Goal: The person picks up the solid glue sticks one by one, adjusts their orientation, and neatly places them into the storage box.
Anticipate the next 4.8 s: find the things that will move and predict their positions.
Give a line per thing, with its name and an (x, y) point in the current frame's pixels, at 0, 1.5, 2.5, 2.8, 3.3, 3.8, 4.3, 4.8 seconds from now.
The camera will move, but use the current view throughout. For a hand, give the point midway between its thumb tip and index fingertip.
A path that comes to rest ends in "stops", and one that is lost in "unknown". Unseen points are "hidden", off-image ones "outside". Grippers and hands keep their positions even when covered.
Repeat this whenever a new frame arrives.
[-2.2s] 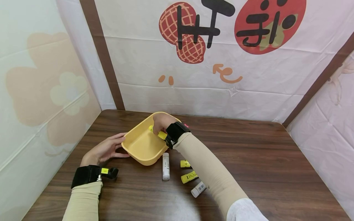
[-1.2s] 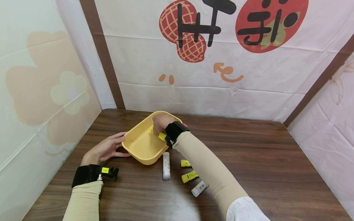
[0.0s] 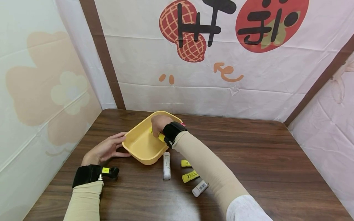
right hand: (151, 132) (150, 133) (149, 133) (152, 131) (154, 130) (160, 134) (170, 141) (179, 148)

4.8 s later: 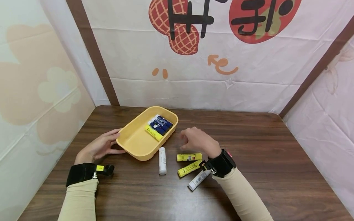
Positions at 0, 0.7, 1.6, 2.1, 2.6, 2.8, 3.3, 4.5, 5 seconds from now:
right hand: (173, 145) (178, 151) (183, 154) (184, 154) (184, 155) (185, 155) (185, 154) stops

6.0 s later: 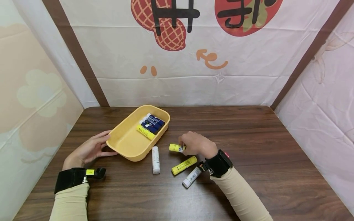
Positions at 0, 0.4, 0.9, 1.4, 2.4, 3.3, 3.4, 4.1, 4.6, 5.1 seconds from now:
yellow glue stick with colorful label: (182, 149) (182, 148) (183, 147) (182, 146) (181, 146) (179, 147) (179, 147) (175, 147) (171, 147) (166, 146)
right hand: (176, 150) (176, 150) (178, 148) (177, 148) (176, 148) (174, 149) (173, 149) (170, 149) (166, 149) (162, 148)

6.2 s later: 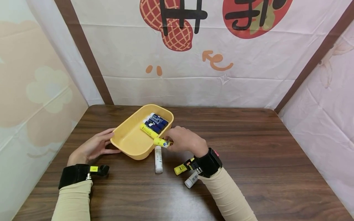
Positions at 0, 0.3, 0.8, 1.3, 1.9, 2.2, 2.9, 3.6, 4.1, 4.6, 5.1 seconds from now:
yellow glue stick with colorful label: (166, 144) (164, 143) (158, 141) (150, 138) (146, 133) (145, 132) (141, 131) stops
right hand: (161, 147) (159, 146) (153, 144) (145, 141) (144, 136) (143, 135) (139, 132) (138, 129) (138, 128) (137, 128) (135, 131)

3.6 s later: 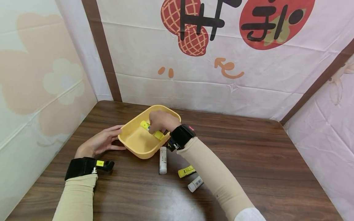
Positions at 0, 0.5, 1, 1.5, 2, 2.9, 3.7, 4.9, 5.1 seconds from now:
yellow glue stick with colorful label: (150, 128) (151, 128) (150, 128) (149, 130) (150, 133) (151, 137) stops
right hand: (148, 127) (148, 127) (147, 126) (144, 129) (145, 130) (145, 131) (150, 131) (168, 138) (170, 140)

